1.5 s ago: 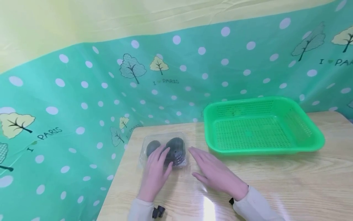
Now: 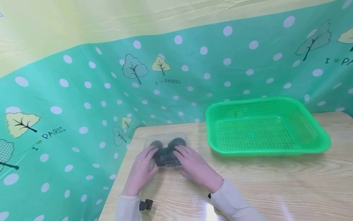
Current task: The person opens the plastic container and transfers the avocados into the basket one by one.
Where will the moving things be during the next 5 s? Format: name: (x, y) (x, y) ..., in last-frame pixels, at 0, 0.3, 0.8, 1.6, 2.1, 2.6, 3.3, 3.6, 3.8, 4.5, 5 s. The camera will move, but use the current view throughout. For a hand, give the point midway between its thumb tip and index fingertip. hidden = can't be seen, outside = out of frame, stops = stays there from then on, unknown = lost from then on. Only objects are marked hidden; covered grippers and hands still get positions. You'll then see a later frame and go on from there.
right hand: (175, 163) (177, 161) (178, 159) (178, 158) (177, 160) (176, 160) (176, 157) (175, 156) (175, 156) (175, 155) (176, 159)

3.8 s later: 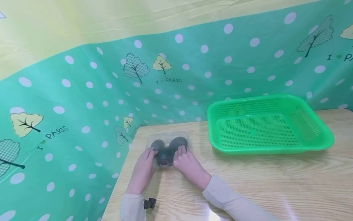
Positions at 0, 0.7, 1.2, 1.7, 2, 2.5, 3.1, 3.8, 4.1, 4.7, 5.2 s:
left hand: (151, 160) (152, 161) (152, 161) (151, 158) (151, 158) (152, 157) (152, 156) (149, 156) (149, 156) (151, 154) (150, 152)

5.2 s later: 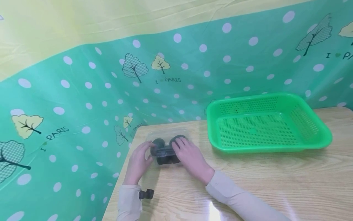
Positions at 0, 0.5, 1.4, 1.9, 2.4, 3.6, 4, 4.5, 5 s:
clear plastic container: (167, 148) (167, 147) (167, 147) (167, 146) (167, 145) (167, 144) (166, 143) (166, 142) (167, 140)
left hand: (150, 152) (149, 147) (144, 142) (142, 139) (139, 134) (137, 129) (135, 127) (135, 125) (133, 121)
right hand: (175, 150) (176, 144) (175, 137) (174, 134) (176, 129) (177, 121) (177, 121) (177, 118) (177, 114)

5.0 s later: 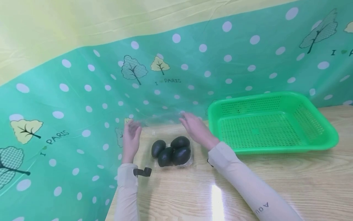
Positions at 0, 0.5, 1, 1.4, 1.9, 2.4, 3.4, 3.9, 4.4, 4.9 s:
left hand: (133, 123) (134, 123) (137, 126) (140, 134) (142, 141) (142, 145) (144, 150) (144, 153) stops
right hand: (178, 116) (180, 113) (178, 117) (175, 126) (175, 141) (176, 150) (177, 157) stops

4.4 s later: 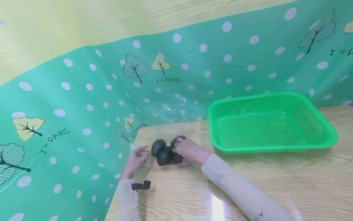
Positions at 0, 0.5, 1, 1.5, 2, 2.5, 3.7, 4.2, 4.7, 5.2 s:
dark avocado: (180, 155) (180, 155) (179, 153) (179, 150) (180, 147) (186, 142) (198, 137) (205, 132) (213, 129) (220, 129)
right hand: (176, 159) (176, 158) (174, 155) (174, 152) (177, 148) (182, 142) (195, 138) (202, 133) (210, 129) (217, 128)

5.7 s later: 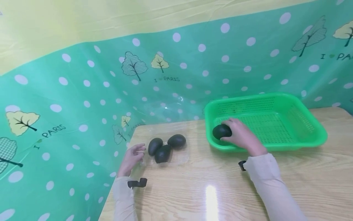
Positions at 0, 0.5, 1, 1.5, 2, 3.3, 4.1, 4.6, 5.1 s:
dark avocado: (222, 132) (224, 136) (224, 137) (225, 138) (225, 139) stops
right hand: (220, 132) (222, 136) (222, 137) (222, 137) (222, 137) (209, 126) (196, 130) (189, 133) (182, 136)

